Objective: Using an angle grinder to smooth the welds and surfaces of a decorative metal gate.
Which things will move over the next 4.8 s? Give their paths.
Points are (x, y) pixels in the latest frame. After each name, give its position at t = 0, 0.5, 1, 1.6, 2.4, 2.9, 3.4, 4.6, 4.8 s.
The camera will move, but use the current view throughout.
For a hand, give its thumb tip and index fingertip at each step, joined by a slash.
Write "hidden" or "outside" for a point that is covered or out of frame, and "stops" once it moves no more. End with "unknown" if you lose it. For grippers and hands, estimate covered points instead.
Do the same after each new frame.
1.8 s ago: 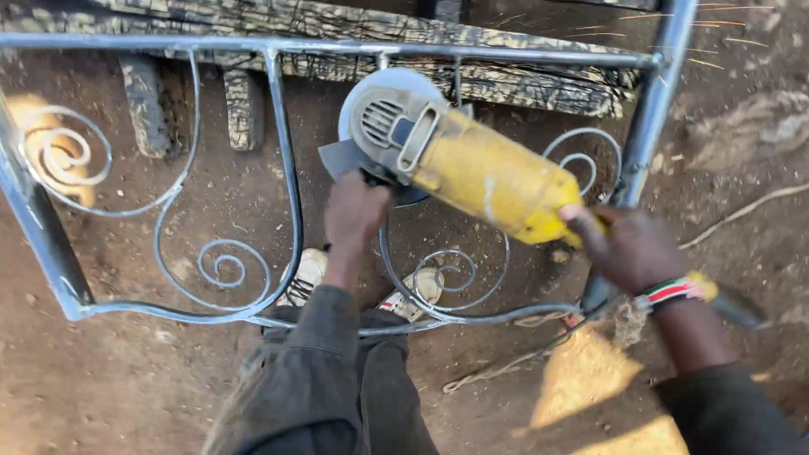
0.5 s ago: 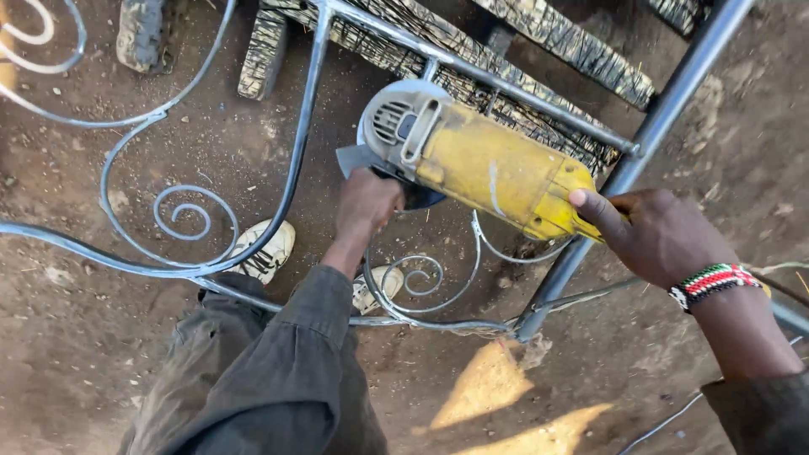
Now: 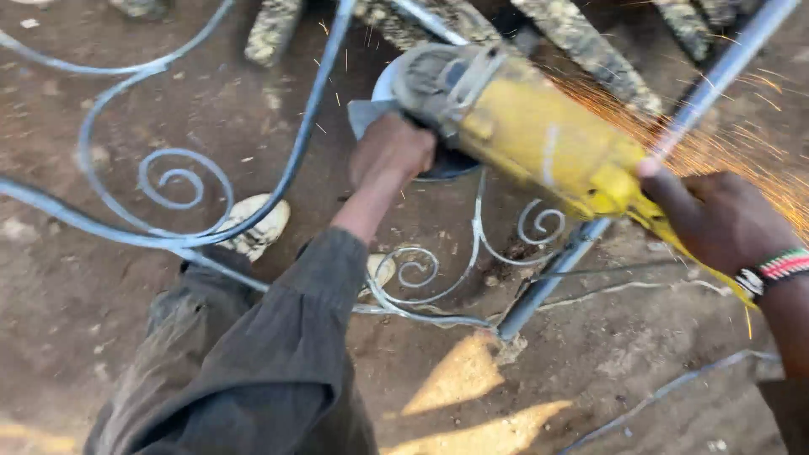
yellow angle grinder: (531, 130) (507, 145) (519, 189) (512, 188) (506, 184) (545, 176) (513, 183) (523, 225) (515, 230)
left hand: (425, 165)/(418, 156) (417, 149)/(411, 161) (447, 167)/(441, 167) (442, 173)/(428, 166) (427, 165)/(427, 175) (473, 120)/(468, 124) (465, 138)/(449, 137) (484, 185)/(469, 176) (477, 185)/(460, 179)
right hand: (639, 165)/(693, 239) (615, 186)/(660, 243) (572, 255)/(540, 289) (565, 259)/(546, 290) (556, 253)/(540, 291) (576, 273)/(583, 243) (540, 264)/(514, 281) (533, 301)/(507, 314) (537, 306)/(505, 323)

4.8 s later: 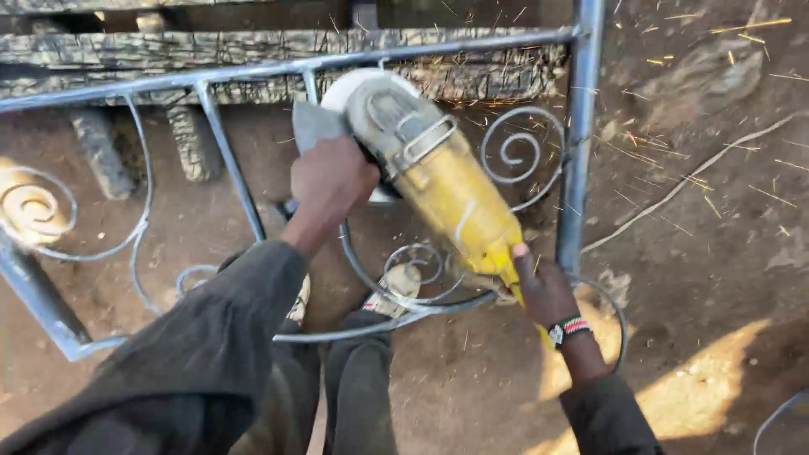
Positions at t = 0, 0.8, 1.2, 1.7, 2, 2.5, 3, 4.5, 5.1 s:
yellow angle grinder: (442, 187) (434, 179) (435, 187) (445, 143) (463, 129) (471, 188) (483, 170) outside (507, 435)
left hand: (358, 173)/(352, 174) (358, 170)/(353, 163) (351, 180)/(348, 180) (371, 164)/(360, 172) (393, 170)/(385, 177) (397, 180)/(386, 201) (405, 149)/(394, 148) outside/(425, 447) (484, 415)/(473, 388)
right hand: (518, 248)/(512, 279) (498, 249)/(487, 273) (508, 257)/(493, 293) (536, 171)/(580, 234) (570, 136)/(634, 198) (578, 228)/(599, 296) (554, 228)/(536, 268) outside outside

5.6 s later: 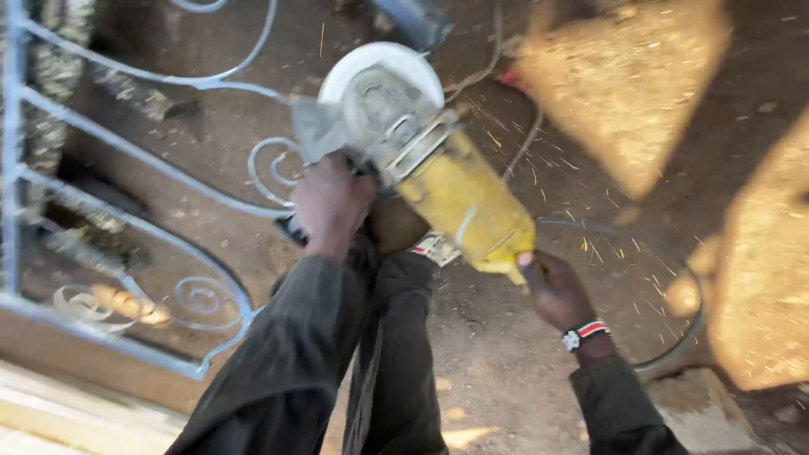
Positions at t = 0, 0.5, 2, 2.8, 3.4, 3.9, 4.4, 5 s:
yellow angle grinder: (445, 183) (443, 166) (464, 169) (436, 210) (446, 210) (438, 216) (452, 220) (445, 221)
left hand: (350, 181)/(354, 173) (342, 171)/(347, 158) (359, 168)/(370, 156) (343, 179)/(349, 174) (378, 176)/(377, 184) (379, 170)/(380, 180) (397, 178)/(403, 184) (399, 178)/(397, 188)
right hand: (525, 250)/(514, 273) (537, 254)/(524, 288) (553, 249)/(546, 285) (485, 282)/(475, 315) (489, 272)/(459, 306) (474, 285)/(448, 311) stops

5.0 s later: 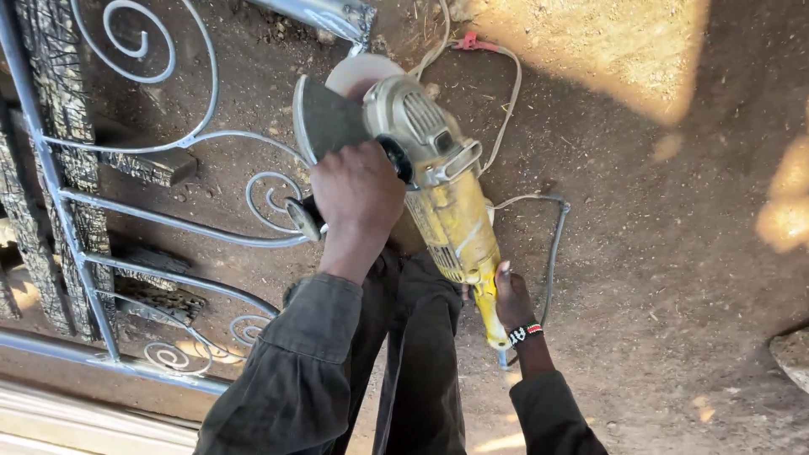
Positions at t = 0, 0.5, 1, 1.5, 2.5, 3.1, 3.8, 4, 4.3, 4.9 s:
yellow angle grinder: (445, 205) (416, 162) (336, 82) (447, 173) (440, 194) (449, 168) (454, 134) (455, 129) (473, 109) (561, 47)
left hand: (372, 173)/(376, 184) (304, 161)/(305, 166) (252, 122)/(253, 118) (326, 169)/(333, 173) (331, 185)/(347, 160) (336, 120)/(338, 148) (335, 90)/(340, 119) (341, 81)/(341, 121) (353, 63)/(362, 85) outside
right hand: (501, 259)/(479, 293) (514, 235)/(516, 287) (411, 67)/(493, 171) (566, 248)/(557, 281) (513, 278)/(507, 300) (542, 264)/(526, 314) (562, 231)/(528, 290) (567, 229)/(531, 301) (579, 204)/(534, 273) (740, 40)/(678, 172)

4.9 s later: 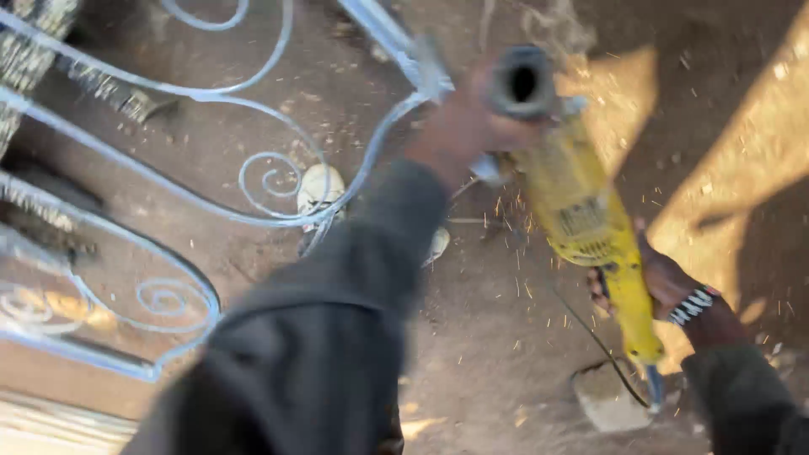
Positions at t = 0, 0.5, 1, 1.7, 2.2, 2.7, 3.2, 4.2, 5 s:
yellow angle grinder: (569, 190) (587, 163) (483, 215) (463, 215) (489, 218) (465, 209) (468, 210) (446, 222) (453, 215)
left hand: (554, 117)/(543, 56) (572, 64)/(554, 32) (409, 224)/(397, 226) (384, 223)/(384, 222) (409, 225)/(408, 225) (396, 219)/(392, 215) (396, 221)/(393, 220) (370, 214)/(361, 211) (382, 205)/(382, 200)
right hand: (642, 216)/(590, 275) (677, 191)/(630, 253) (559, 276)/(554, 290) (534, 270)/(543, 271) (564, 274)/(566, 274) (540, 266)/(546, 267) (546, 268)/(555, 267) (500, 286)/(486, 299) (498, 283)/(492, 291)

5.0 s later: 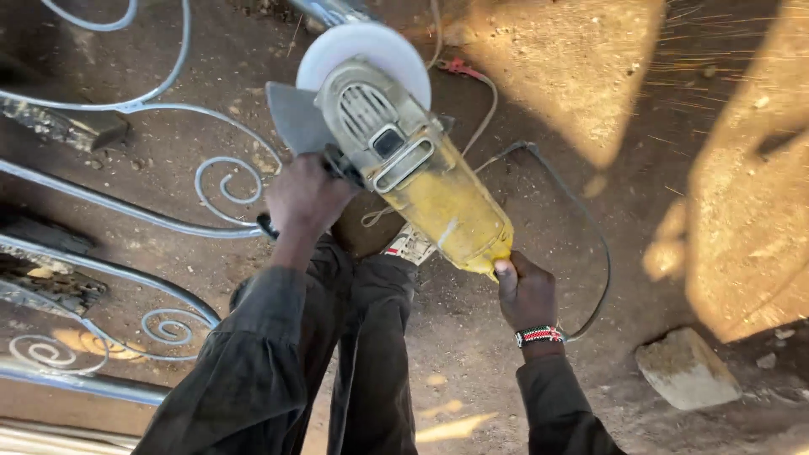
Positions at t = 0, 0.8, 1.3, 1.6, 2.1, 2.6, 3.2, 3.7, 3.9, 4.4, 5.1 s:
yellow angle grinder: (427, 190) (406, 187) (425, 175) (423, 191) (413, 204) (405, 198) (350, 114) (358, 101) (348, 162) (415, 217) (467, 189)
left hand: (333, 192)/(338, 187) (325, 193)/(321, 198) (342, 179)/(339, 186) (339, 197)/(336, 203) (321, 208)/(326, 203) (314, 196)/(314, 190) (255, 125)/(236, 127) (249, 80)/(247, 89) (254, 154)/(243, 163) (303, 182)/(285, 188) (359, 146)/(353, 151)
right hand: (498, 262)/(497, 271) (496, 244)/(503, 244) (504, 243)/(515, 236) (502, 245)/(507, 239) (479, 263)/(472, 290) (472, 267)/(468, 290) (473, 160)/(520, 254) (471, 165)/(472, 234) (451, 223)/(453, 283) (491, 298)/(462, 337) (538, 272)/(502, 313)

